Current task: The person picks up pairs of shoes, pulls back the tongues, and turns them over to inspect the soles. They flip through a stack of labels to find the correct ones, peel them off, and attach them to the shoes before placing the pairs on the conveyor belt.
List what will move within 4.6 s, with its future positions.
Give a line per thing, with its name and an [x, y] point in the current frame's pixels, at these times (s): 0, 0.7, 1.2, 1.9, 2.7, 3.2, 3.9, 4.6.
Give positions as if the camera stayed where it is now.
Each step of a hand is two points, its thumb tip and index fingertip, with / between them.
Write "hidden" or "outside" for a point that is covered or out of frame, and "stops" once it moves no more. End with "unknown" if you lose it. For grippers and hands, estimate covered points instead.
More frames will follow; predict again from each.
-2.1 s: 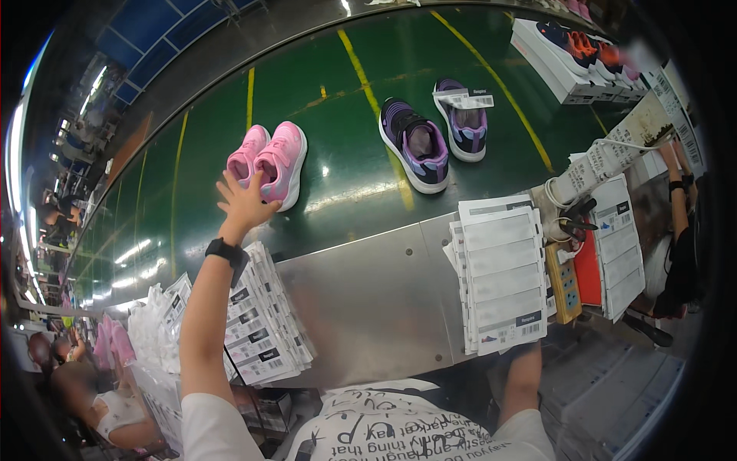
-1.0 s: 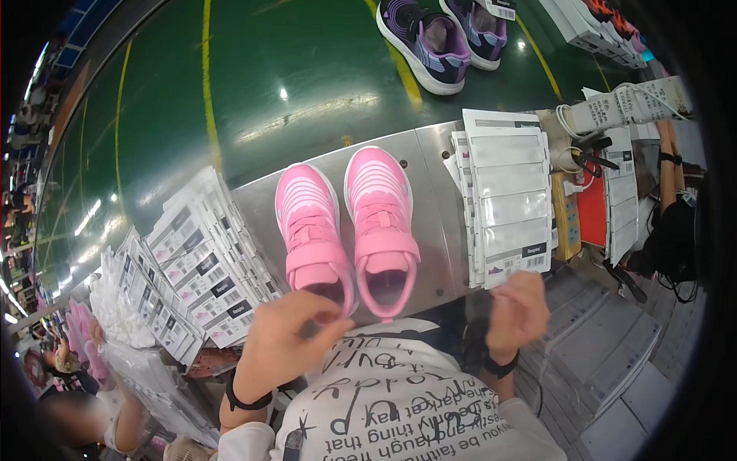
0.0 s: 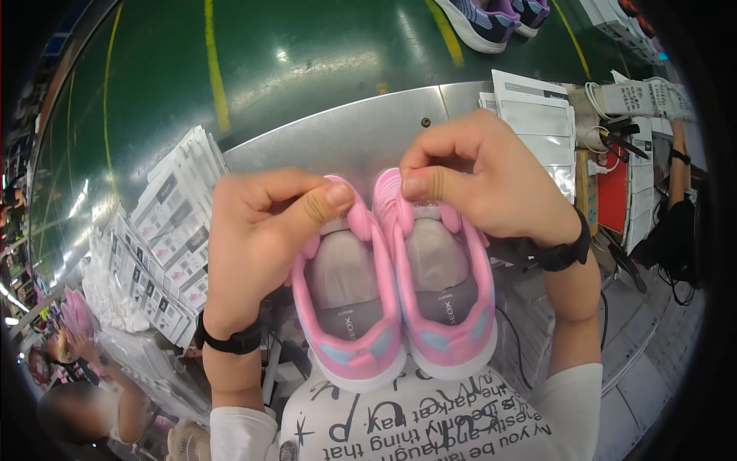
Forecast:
pink sneaker: [343, 282] [336, 183] [304, 201] [249, 68] [256, 62] stops
pink sneaker: [438, 277] [411, 185] [476, 197] [330, 8] [325, 15] stops
barcode shoe label: hidden hidden hidden hidden hidden hidden [164, 104] outside
stack of barcode label sheets: [179, 225] [179, 225] [179, 225] [179, 225] [202, 247] [206, 245] [196, 262] [196, 262]
left hand: [341, 193]/[336, 208] [322, 227]/[321, 156] [279, 285]/[233, 195] [201, 83]/[206, 56] [206, 284]/[202, 289] [208, 286]/[206, 288] [210, 110]/[137, 73] [300, 18]/outside
right hand: [408, 180]/[415, 193] [446, 221]/[430, 154] [482, 246]/[487, 166] [349, 33]/[355, 7] [222, 224]/[212, 208] [209, 230]/[216, 214] [298, 157]/[311, 150] [394, 207]/[393, 189]

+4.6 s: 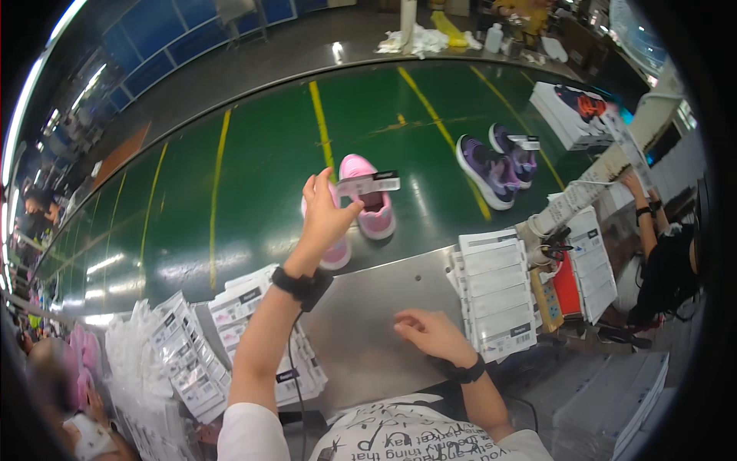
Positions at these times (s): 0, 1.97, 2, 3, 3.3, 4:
barcode shoe label: [368, 183] [415, 170] stops
stack of barcode label sheets: [267, 337] [313, 344] [314, 344] [288, 332] stops
left hand: [352, 202]/[324, 171] [315, 355]/[289, 310] [314, 357]/[288, 309] [371, 229]/[374, 233] [352, 226]/[355, 228] [344, 226]/[346, 227]
right hand: [402, 328]/[403, 318] [335, 353]/[339, 322] [338, 352]/[342, 320] [410, 274]/[400, 273] [412, 273]/[401, 272] unknown

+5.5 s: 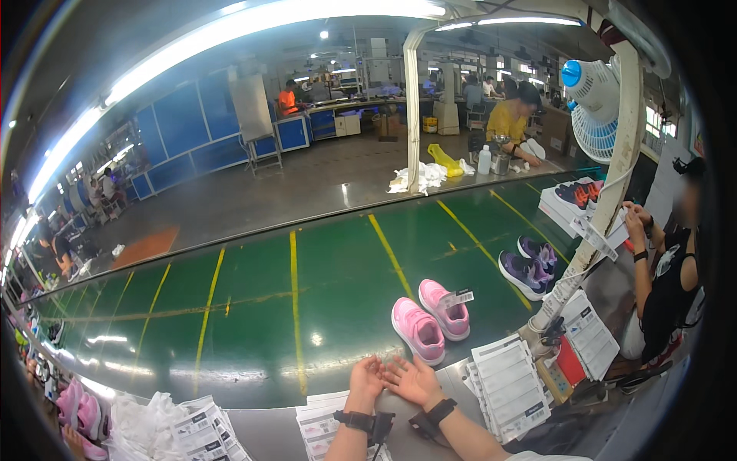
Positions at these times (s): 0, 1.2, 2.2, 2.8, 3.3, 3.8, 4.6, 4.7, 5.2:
right hand: [415, 354]/[395, 358] [409, 356]/[387, 361] [411, 355]/[386, 359] [407, 357]/[385, 360] [401, 359]/[379, 361] stops

